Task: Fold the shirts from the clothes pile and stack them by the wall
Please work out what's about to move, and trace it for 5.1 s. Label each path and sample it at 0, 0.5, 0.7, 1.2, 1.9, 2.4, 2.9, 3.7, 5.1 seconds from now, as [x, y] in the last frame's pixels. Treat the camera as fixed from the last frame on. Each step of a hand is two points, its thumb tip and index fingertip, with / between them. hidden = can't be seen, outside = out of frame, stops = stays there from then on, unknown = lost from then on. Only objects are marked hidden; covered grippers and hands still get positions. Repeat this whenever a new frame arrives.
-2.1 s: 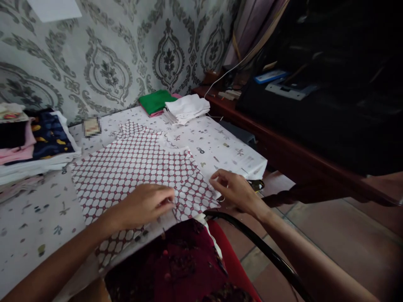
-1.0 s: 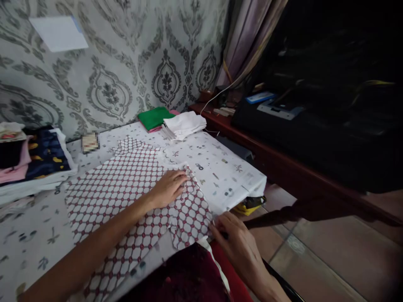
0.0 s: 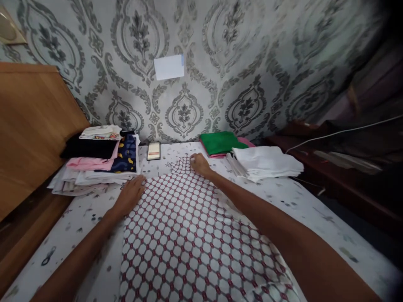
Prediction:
white shirt with red lattice pattern: [183, 226] [185, 219] [186, 219] [193, 249] [191, 261] [192, 261] [191, 269] [186, 257] [180, 230]
left hand: [145, 186]/[146, 179] [140, 185]/[139, 187] [138, 189]/[137, 190] [131, 221]/[139, 216] [116, 222]/[126, 218] [169, 222]/[167, 200] [149, 227]/[144, 204] outside [138, 240]/[134, 221]
right hand: [191, 162]/[189, 159] [186, 154]/[190, 153] [197, 155]/[202, 151] [239, 230]/[229, 227] [209, 190]/[205, 186] [193, 201]/[189, 188] [210, 231]/[199, 213] outside [266, 232]/[255, 220]

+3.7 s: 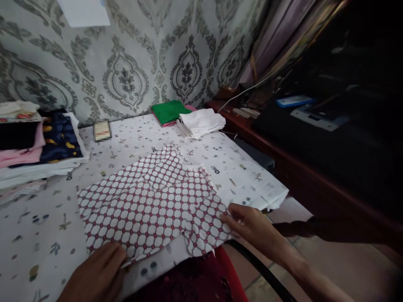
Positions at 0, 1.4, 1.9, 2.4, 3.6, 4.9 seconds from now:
white shirt with red lattice pattern: [148, 206] [140, 190] [143, 188] [145, 189] [141, 185] [137, 191]
left hand: [117, 269]/[127, 265] [100, 213]/[95, 201] unknown
right hand: [218, 213]/[230, 223] [201, 167]/[195, 163] [210, 167]/[206, 162] [198, 171]/[192, 170] [134, 198]/[127, 192] [166, 154]/[164, 149]

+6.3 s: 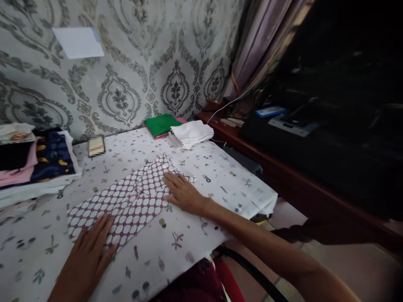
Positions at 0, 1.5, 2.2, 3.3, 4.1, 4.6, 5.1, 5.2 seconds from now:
white shirt with red lattice pattern: [129, 201] [126, 201] [148, 193] [149, 190] [155, 183] [170, 173] [178, 172] [178, 172]
left hand: [110, 247]/[117, 221] [75, 211]/[69, 214] [132, 175]/[126, 179] [134, 177]/[133, 167] [113, 187]/[117, 185] [158, 145]/[155, 149] [168, 147]/[166, 150] [168, 148]/[167, 150]
right hand: [162, 199]/[161, 179] [85, 269]/[81, 273] [143, 217]/[146, 218] [126, 251]/[125, 217] [144, 210]/[137, 213] [187, 177]/[186, 181] [188, 177]/[189, 176] [192, 177]/[191, 177]

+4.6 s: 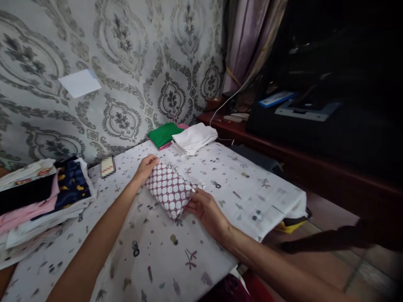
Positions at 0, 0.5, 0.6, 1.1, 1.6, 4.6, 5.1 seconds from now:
white shirt with red lattice pattern: [170, 189] [179, 187] [179, 188] [178, 186] [178, 193] [196, 135] [196, 135]
cream shirt with dark lettering: [26, 171] [26, 171] [26, 171] [26, 171] [26, 171] [39, 168] outside
left hand: [159, 159]/[158, 163] [171, 159]/[169, 162] [171, 160]/[170, 161] [191, 196]/[188, 181] [160, 190]/[156, 189] [3, 171]/[7, 170] outside
right hand: [188, 191]/[189, 194] [193, 188]/[194, 187] [197, 188]/[197, 187] [172, 171]/[164, 171] [168, 174]/[165, 170] [150, 207]/[148, 205] [148, 203]/[147, 203]

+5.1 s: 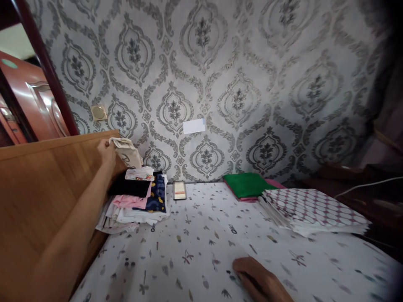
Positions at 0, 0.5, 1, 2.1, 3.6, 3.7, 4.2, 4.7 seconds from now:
cream shirt with dark lettering: [127, 154] [193, 265] [198, 299] [232, 297] outside outside [214, 293] [213, 289]
left hand: [114, 138]/[117, 138] [186, 225]/[184, 224] [185, 256]/[184, 248] [183, 253]/[187, 251] outside [158, 284]/[153, 289] [159, 229]/[158, 231] [168, 239]/[167, 243]
right hand: [240, 274]/[234, 270] [218, 253]/[199, 242] [207, 275]/[207, 266] [258, 276]/[254, 271] [228, 217]/[229, 227] [225, 230]/[223, 226] [230, 227]/[226, 227] [236, 232]/[232, 223]

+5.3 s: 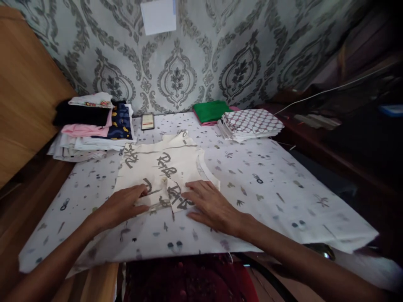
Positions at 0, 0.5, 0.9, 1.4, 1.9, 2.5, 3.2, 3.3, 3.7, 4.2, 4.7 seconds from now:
cream shirt with dark lettering: [164, 178] [163, 187] [169, 201] [169, 195] [168, 190] [170, 193] [167, 196] [167, 197] [165, 195] [167, 194] [166, 191]
left hand: [147, 205]/[144, 201] [137, 223]/[136, 228] [143, 251]/[141, 253] [164, 170]/[165, 159] [143, 158]/[142, 151] [146, 160]/[145, 152] [156, 174]/[151, 159] [161, 189]/[157, 169] [136, 204]/[134, 181] [144, 232]/[155, 209] [138, 168]/[141, 157]
right hand: [189, 208]/[182, 196] [215, 217]/[208, 220] [234, 252]/[227, 255] [175, 169]/[171, 158] [183, 139]/[188, 136] [172, 145]/[168, 139] [171, 169]/[170, 157] [168, 187]/[165, 171] [191, 196]/[186, 178] [201, 239]/[182, 218] [185, 144]/[181, 141]

